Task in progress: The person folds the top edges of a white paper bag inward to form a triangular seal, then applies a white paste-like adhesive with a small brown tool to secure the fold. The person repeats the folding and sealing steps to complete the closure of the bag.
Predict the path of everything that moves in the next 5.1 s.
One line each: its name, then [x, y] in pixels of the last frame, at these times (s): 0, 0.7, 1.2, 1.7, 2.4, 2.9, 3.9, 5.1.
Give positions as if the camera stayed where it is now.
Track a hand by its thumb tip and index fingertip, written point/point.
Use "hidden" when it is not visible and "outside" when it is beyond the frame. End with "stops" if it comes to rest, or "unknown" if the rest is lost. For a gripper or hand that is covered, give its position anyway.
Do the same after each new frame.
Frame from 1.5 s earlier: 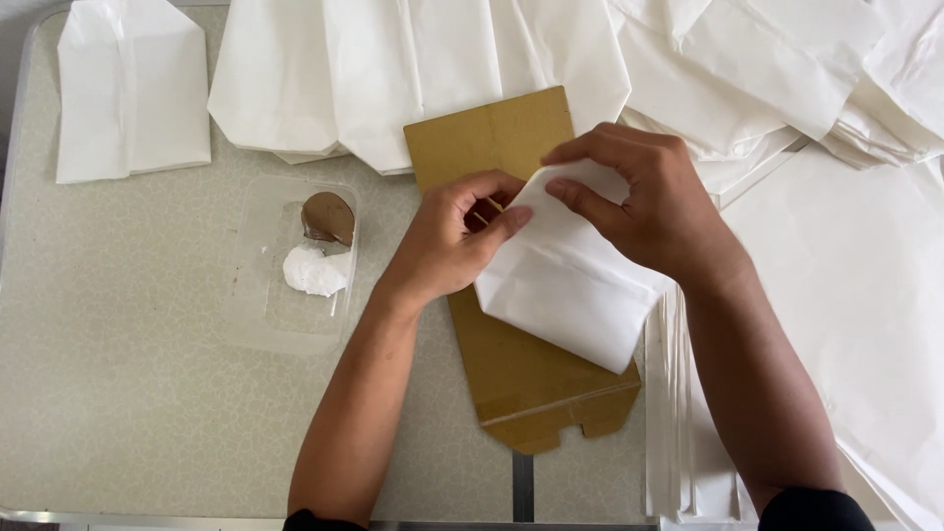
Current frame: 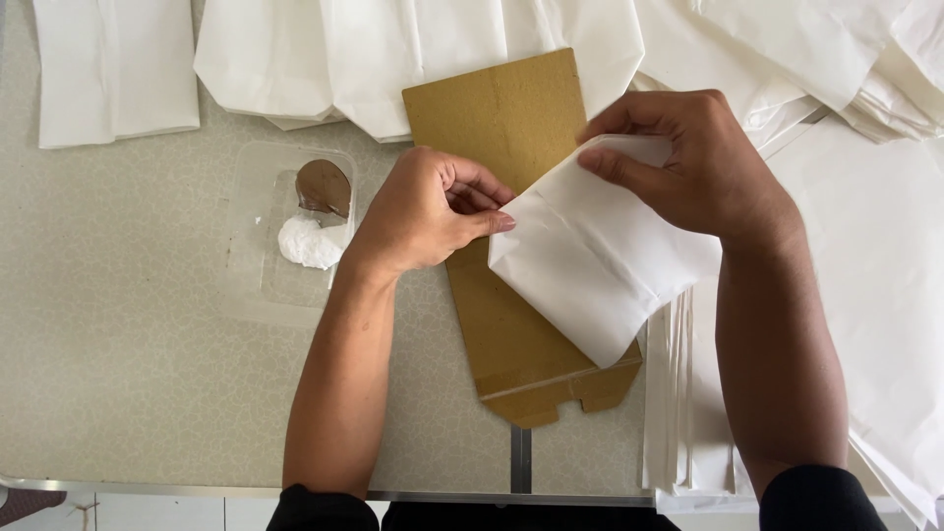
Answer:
white paper bag: [602, 248] [589, 252] [575, 236] [535, 97] [565, 97] [562, 120] [596, 45] [458, 59]
left hand: [519, 227]/[515, 208] [534, 223]/[533, 205] [510, 168]/[506, 187] [405, 94]/[401, 81] [445, 123]/[491, 94] [506, 169]/[508, 120] [522, 154]/[512, 129] [459, 132]/[439, 105]
right hand: [585, 156]/[586, 146] [596, 130]/[594, 135] [588, 142]/[582, 111] [665, 71]/[708, 10] [649, 85]/[662, 62] [623, 105]/[655, 49] [614, 151]/[623, 129] [593, 179]/[602, 151]

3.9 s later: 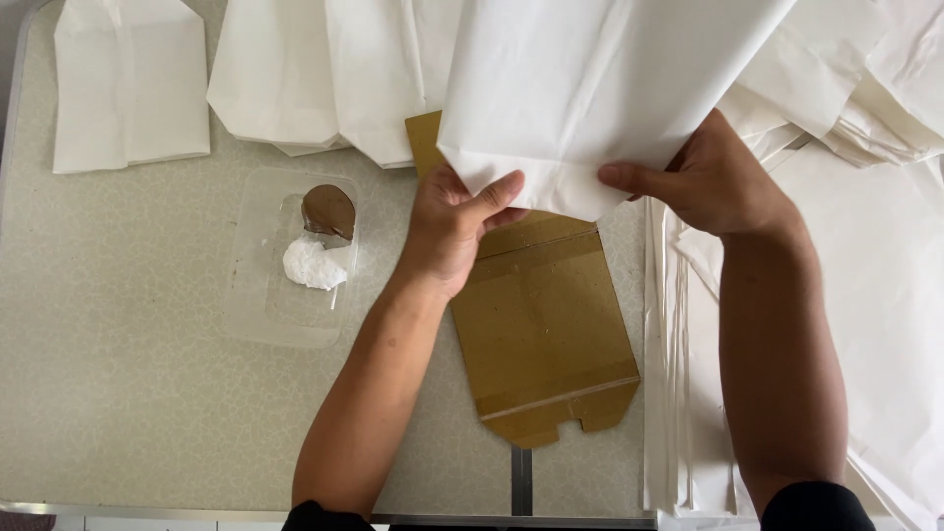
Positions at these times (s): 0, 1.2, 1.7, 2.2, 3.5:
white paper bag: [587, 81] [459, 94] [517, 101] [627, 47] [629, 67]
left hand: [520, 181]/[510, 157] [459, 160]/[440, 136] [489, 185]/[480, 191] [545, 200]/[530, 213] [719, 271]/[715, 216]
right hand: [607, 177]/[615, 156] [588, 203]/[596, 176] [601, 170]/[593, 171] [653, 125]/[671, 89] [772, 233]/[761, 220]

